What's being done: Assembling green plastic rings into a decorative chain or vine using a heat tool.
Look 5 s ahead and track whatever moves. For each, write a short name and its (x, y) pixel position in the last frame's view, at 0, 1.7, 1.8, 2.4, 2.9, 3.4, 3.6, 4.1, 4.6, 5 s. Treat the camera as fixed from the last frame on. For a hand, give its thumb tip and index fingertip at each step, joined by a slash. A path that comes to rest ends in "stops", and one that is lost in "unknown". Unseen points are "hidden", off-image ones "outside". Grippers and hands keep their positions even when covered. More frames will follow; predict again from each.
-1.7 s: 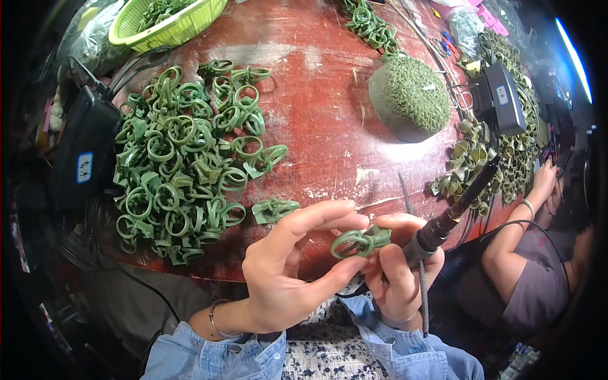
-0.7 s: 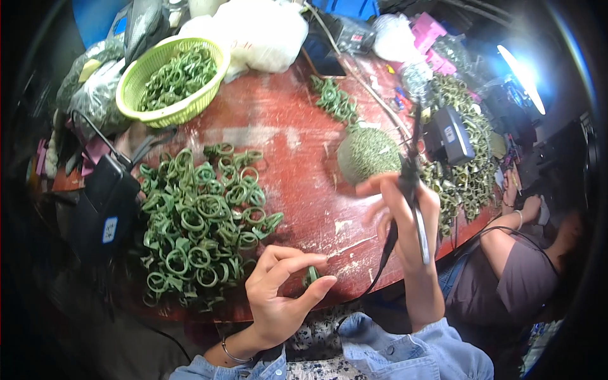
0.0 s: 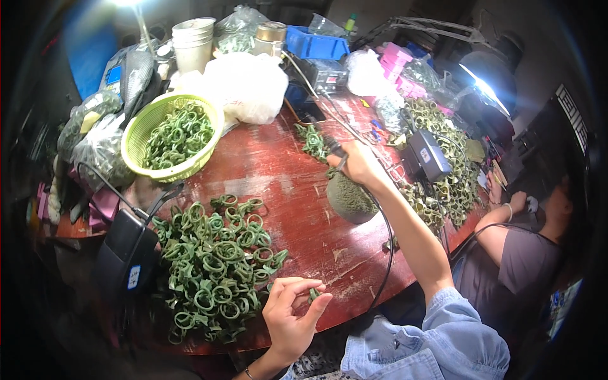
black soldering iron: (333, 145) (412, 270) (411, 270) (405, 267) (401, 272) (404, 277) (404, 283) (387, 289) (384, 291) (384, 294)
thin metal file blade: (342, 161) (399, 289) (398, 290) (392, 289) (397, 293) (403, 293) (405, 297) stops
green plastic ring: (313, 294) (327, 324) (326, 325) (324, 321) (320, 323) (320, 322) (319, 322) (322, 316) stops
green plastic ring: hidden (344, 303) (343, 304) (355, 297) (352, 297) (352, 293) (352, 294) (348, 287) stops
left hand: (326, 294)/(318, 285) (357, 313)/(347, 286) (357, 314)/(347, 287) (353, 307)/(346, 279) (350, 307)/(339, 283) (353, 308)/(338, 283) (350, 307)/(337, 281) (343, 296)/(334, 275) stops
right hand: (330, 160)/(344, 162) (383, 292)/(369, 291) (379, 297)/(368, 292) (378, 289)/(368, 290) (381, 292)/(370, 282) (395, 293)/(381, 291) (393, 300)/(383, 289) (385, 300)/(384, 304) (381, 304)/(384, 304) (374, 312)/(382, 303)

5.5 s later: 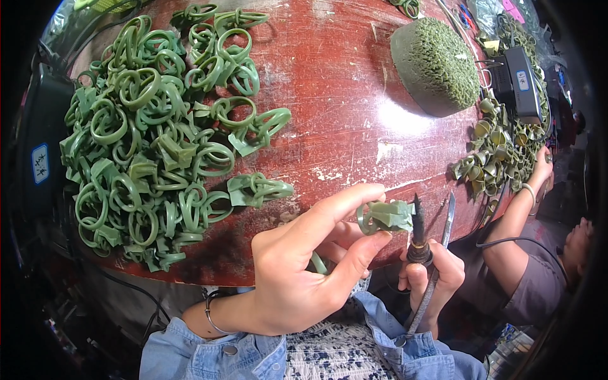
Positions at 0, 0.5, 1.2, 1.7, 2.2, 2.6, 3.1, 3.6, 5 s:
black soldering iron: (419, 242) (420, 242) (422, 241) (444, 229) (461, 231) (461, 239) (469, 223) outside (471, 202)
thin metal file blade: (439, 263) (439, 262) (440, 261) (444, 261) (445, 261) (438, 270) (452, 263) (473, 23) (468, 232)
green plastic ring: (318, 262) (315, 261) (317, 261) (316, 261) (321, 285) (319, 284) hidden hidden hidden
green plastic ring: (385, 217) (382, 215) (385, 213) (386, 218) (387, 240) (383, 260) (371, 253) (315, 226) (291, 218)
left hand: (369, 239)/(363, 187) (369, 237)/(363, 186) (369, 235)/(361, 181) (372, 236)/(368, 186) (373, 258)/(386, 215) (391, 283)/(393, 234) (381, 263)/(378, 224) (354, 236)/(361, 223) (336, 219)/(346, 181)

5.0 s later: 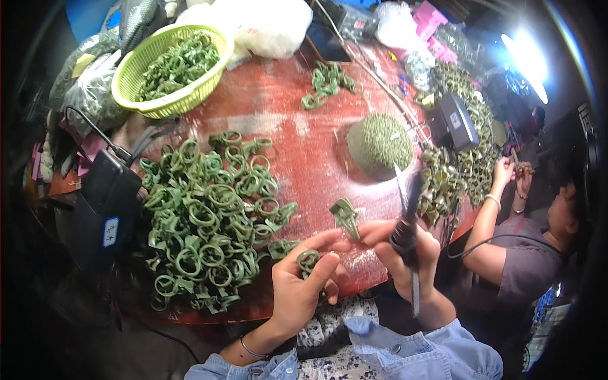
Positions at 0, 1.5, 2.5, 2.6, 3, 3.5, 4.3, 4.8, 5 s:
black soldering iron: (407, 226) (424, 245) (409, 246) (406, 245) (402, 146) (331, 82) (433, 229) stops
thin metal file blade: (410, 242) (410, 268) (399, 266) (398, 267) (417, 192) (349, 117) (421, 258) (419, 263) (419, 264)
green plastic ring: (308, 262) (338, 294) (330, 291) (334, 294) (315, 278) (292, 299) (309, 277) (334, 290) (335, 294)
green plastic ring: (346, 218) (372, 267) (369, 267) (370, 267) (343, 265) (316, 276) hidden hidden hidden
green plastic ring: hidden hidden hidden hidden hidden (320, 117) (360, 259) (367, 268) (366, 272)
left hand: (334, 256)/(335, 236) (368, 280)/(364, 252) (367, 286)/(364, 259) (368, 286)/(366, 265) (332, 262)/(329, 266) (338, 285)/(303, 260) (345, 270)/(333, 254) (368, 283)/(365, 250) (370, 286)/(367, 254)
right hand: (369, 244)/(370, 232) (393, 264)/(385, 258) (374, 273)/(363, 257) (374, 271)/(363, 255) (377, 161)/(367, 161) (327, 109)/(334, 112) (403, 266)/(384, 259) (412, 268)/(394, 262) (413, 268)/(394, 264)

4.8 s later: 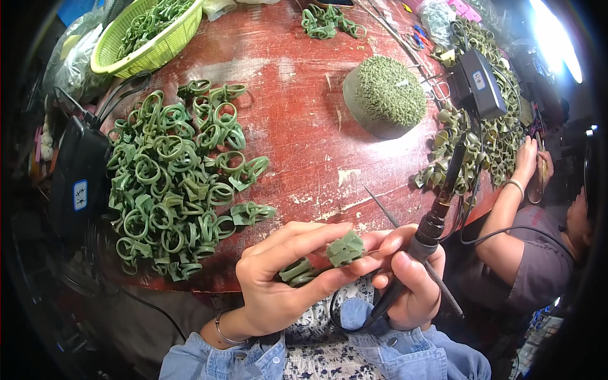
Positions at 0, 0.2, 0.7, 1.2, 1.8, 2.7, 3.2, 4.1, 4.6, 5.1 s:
black soldering iron: (438, 211) (438, 213) (439, 214) (436, 221) (419, 235) (421, 245) (419, 238) (424, 242) (409, 224) (444, 144)
thin metal file blade: (415, 252) (415, 254) (416, 251) (416, 255) (408, 259) (406, 261) (408, 264) (407, 259) (387, 253) (448, 191)
green plastic ring: (345, 249) (343, 255) (349, 247) (359, 248) (354, 243) (350, 260) (354, 256) (352, 256) (352, 260) (285, 219)
left hand: (346, 268)/(343, 225) (348, 272)/(346, 231) (349, 269)/(344, 224) (345, 263)/(331, 242) (348, 266)/(342, 233) (357, 279)/(347, 243) (354, 275)/(350, 239) (350, 269)/(346, 228) (362, 283)/(346, 239) (283, 226)/(298, 197)
right hand: (404, 257)/(381, 246) (406, 259)/(382, 248) (405, 256)/(386, 245) (382, 257)/(378, 238) (362, 261)/(368, 242) (362, 273)/(365, 256) (368, 261)/(371, 243) (357, 277)/(366, 237) (368, 258)/(344, 240) (404, 139)/(384, 140)

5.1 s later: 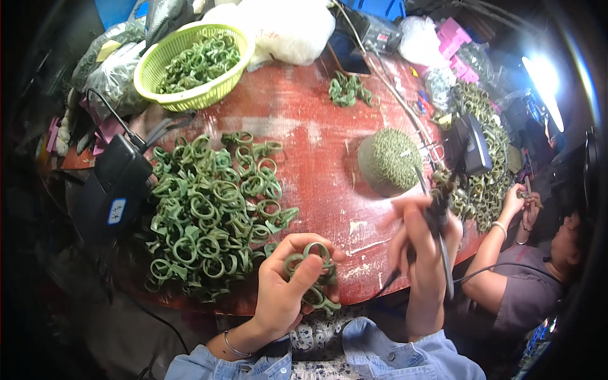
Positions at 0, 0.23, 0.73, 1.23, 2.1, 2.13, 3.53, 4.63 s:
black soldering iron: (439, 204) (387, 84) (381, 117) (424, 279) (452, 286) (452, 286) (432, 283) (357, 86)
thin metal file blade: (440, 237) (400, 118) (399, 162) (415, 279) (432, 296) (432, 296) (415, 294) hidden
green plastic ring: hidden hidden (332, 125) (357, 254) (358, 283) (359, 284) (370, 287) hidden
left hand: (320, 261)/(325, 240) (298, 242)/(332, 231) (294, 264)/(324, 261) (355, 276)/(351, 255) (360, 297)/(361, 265) (360, 297)/(361, 265) (365, 303)/(354, 271) (273, 254)/(306, 240)
right hand: (411, 201)/(395, 199) (367, 89)/(362, 96) (354, 123)/(349, 128) (373, 284)/(372, 276) (420, 292)/(404, 285) (422, 292)/(406, 285) (380, 294)/(384, 268) (341, 91)/(344, 105)

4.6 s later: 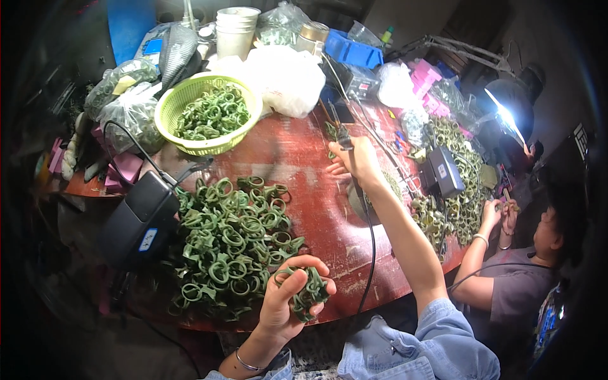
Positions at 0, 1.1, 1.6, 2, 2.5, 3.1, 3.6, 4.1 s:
black soldering iron: (343, 138) (402, 279) (431, 297) (426, 283) (424, 276) (417, 276) (397, 276) (415, 216)
thin metal file blade: hidden (398, 281) (412, 286) (410, 283) (411, 285) (405, 284) (389, 286) (424, 254)
green plastic ring: hidden (361, 275) (364, 291) (370, 283) (377, 283) (369, 282) (370, 289) (335, 276)
left hand: (291, 270)/(314, 260) (361, 284)/(354, 270) (361, 298)/(367, 276) (369, 294)/(361, 275) (365, 295)/(364, 272) (360, 293)/(360, 269) (366, 298)/(363, 272) (340, 288)/(331, 263)
right hand: (330, 142)/(333, 154) (366, 297)/(370, 292) (383, 303)/(386, 302) (389, 300)/(384, 298) (399, 285)/(389, 286) (372, 292)/(374, 276) (365, 291)/(357, 280) (393, 221)/(379, 230)

